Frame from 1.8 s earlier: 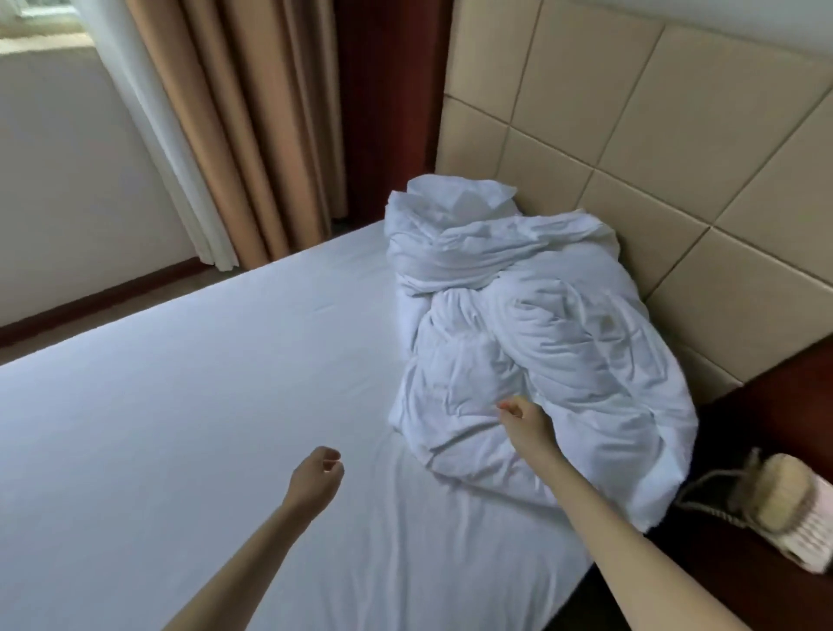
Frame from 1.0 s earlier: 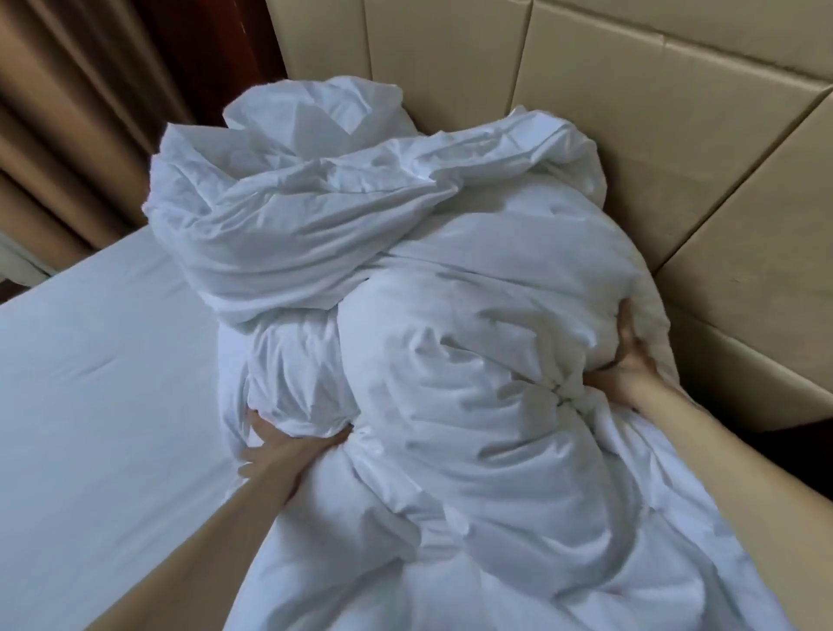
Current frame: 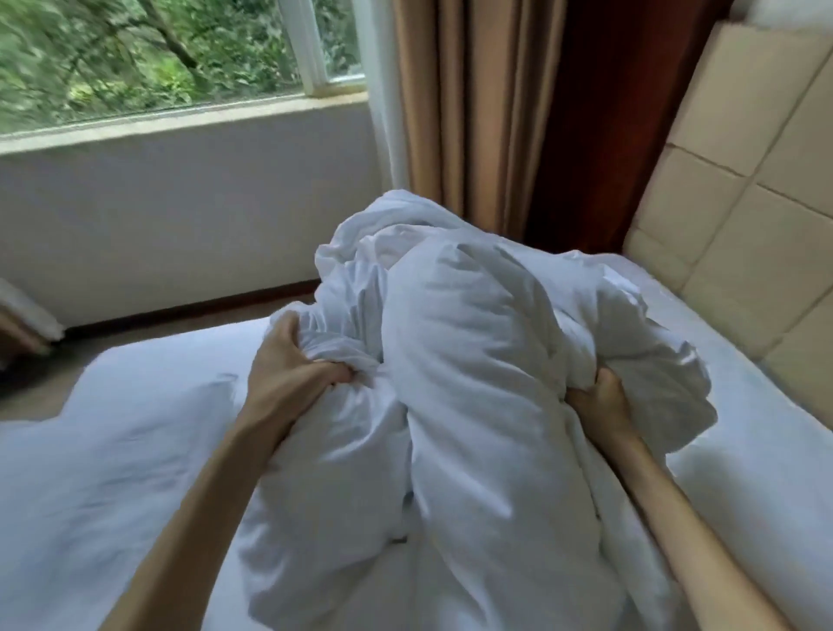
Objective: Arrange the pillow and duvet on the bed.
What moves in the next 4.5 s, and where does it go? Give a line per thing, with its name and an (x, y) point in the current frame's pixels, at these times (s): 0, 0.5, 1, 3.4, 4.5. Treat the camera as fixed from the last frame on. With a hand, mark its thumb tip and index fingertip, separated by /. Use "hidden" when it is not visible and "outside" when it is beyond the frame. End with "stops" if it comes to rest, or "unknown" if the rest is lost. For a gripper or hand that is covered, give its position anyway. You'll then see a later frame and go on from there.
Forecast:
white duvet: (469, 403) (337, 452) stops
white pillow: (111, 507) (111, 507) outside (576, 420) (657, 375)
left hand: (358, 372)/(319, 339) (104, 611)/(121, 598) outside (475, 313)/(493, 320) (550, 474)/(551, 469)
right hand: (553, 373)/(548, 368) (100, 509)/(128, 462) (68, 627)/(91, 581) (737, 314)/(751, 271) (745, 407)/(739, 398)

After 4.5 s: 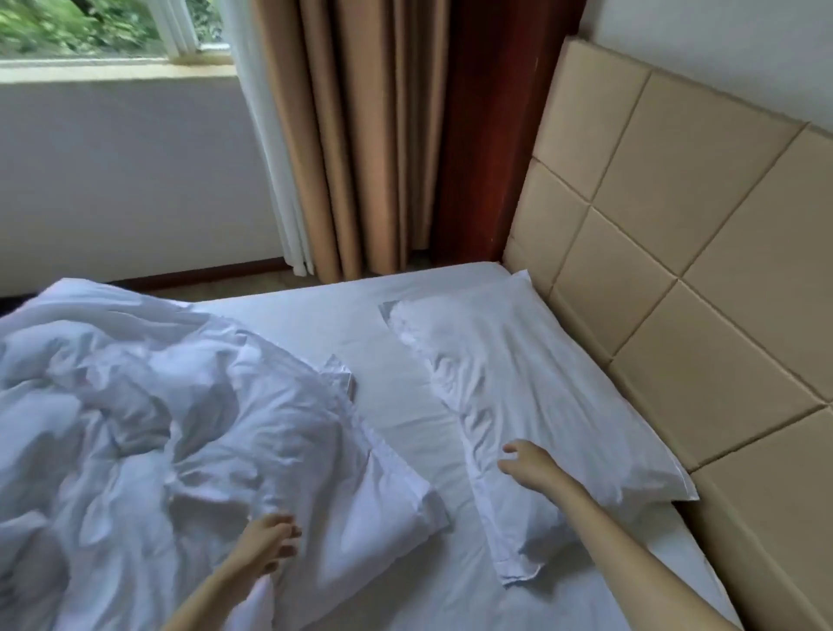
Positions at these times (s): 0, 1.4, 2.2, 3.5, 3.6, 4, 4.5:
white duvet: (182, 449) (2, 520) (59, 438) stops
white pillow: hidden outside (16, 562) (409, 356) (469, 337) (544, 390) (544, 390)
left hand: (288, 536)/(299, 527) outside outside (192, 254)/(180, 223) (317, 220)/(298, 197) (489, 435)/(471, 415) (267, 527)/(276, 525)
right hand: (499, 460)/(507, 444) outside outside (468, 277)/(473, 218) (562, 243)/(577, 185) (624, 378)/(630, 374) (456, 447)/(464, 450)

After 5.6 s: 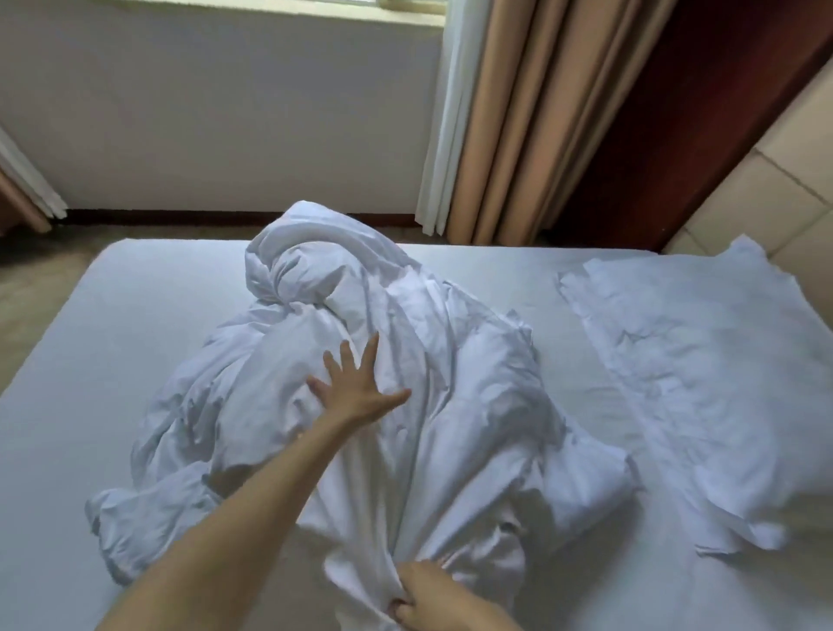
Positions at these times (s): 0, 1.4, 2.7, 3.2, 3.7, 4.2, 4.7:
white duvet: (364, 416) (394, 368) (343, 448) (347, 473) (345, 508) (362, 483) (409, 421)
left hand: (405, 392)/(372, 335) (433, 338)/(404, 345) (393, 417)/(341, 358) (261, 557)/(286, 504) (246, 573)/(246, 466) (342, 347)/(304, 295) (418, 578)/(432, 471)
right hand: (389, 593)/(383, 570) (415, 452)/(422, 461) outside (438, 543)/(442, 509) (366, 486)/(373, 480) (503, 519)/(509, 514) (527, 173)/(502, 128)

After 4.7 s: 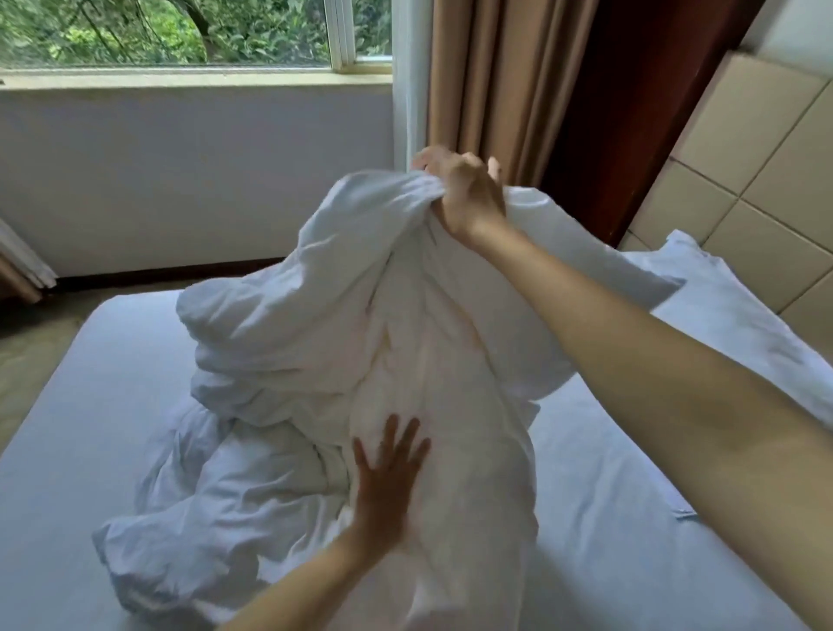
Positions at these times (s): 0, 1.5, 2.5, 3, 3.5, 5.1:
white duvet: (377, 403) (342, 431) (331, 439) (302, 448) outside (158, 472)
left hand: (401, 546)/(406, 452) (419, 336)/(400, 343) (228, 383)/(250, 361) (118, 417)/(131, 409) outside outside
right hand: (436, 189)/(413, 158) (403, 248)/(383, 279) (442, 326)/(428, 353) (346, 285)/(334, 276) outside outside

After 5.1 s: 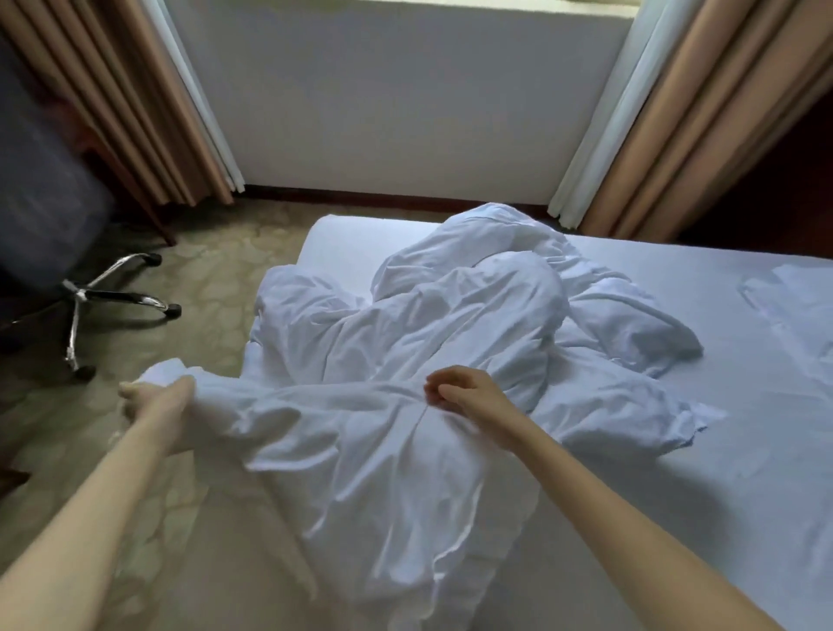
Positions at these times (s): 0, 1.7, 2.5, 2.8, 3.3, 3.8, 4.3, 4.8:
white duvet: (429, 390) (568, 400) (560, 405) (558, 396) (537, 426) (549, 443) (543, 407) (543, 407)
right hand: (444, 393)/(428, 385) outside (781, 540)/(763, 548) (731, 504)/(748, 520) (770, 565)/(758, 558) outside outside (804, 354)/(810, 341)

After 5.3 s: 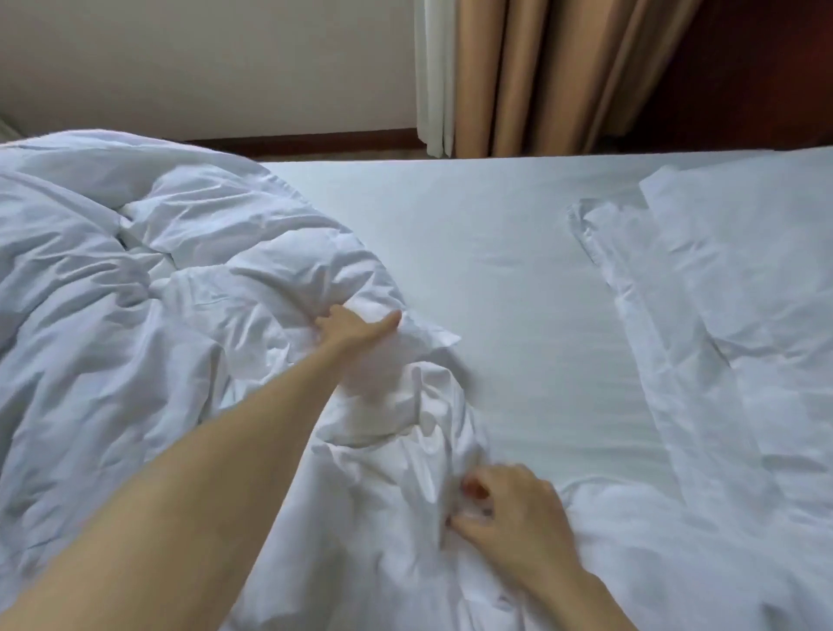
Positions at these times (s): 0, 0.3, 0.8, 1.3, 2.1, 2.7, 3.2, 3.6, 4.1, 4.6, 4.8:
white duvet: (221, 403) (263, 418) (206, 491) outside outside outside outside outside outside outside outside
left hand: (396, 313)/(333, 309) (381, 363)/(348, 344) (325, 508)/(346, 449) unknown
right hand: (447, 514)/(461, 475) (459, 503)/(473, 469) outside unknown

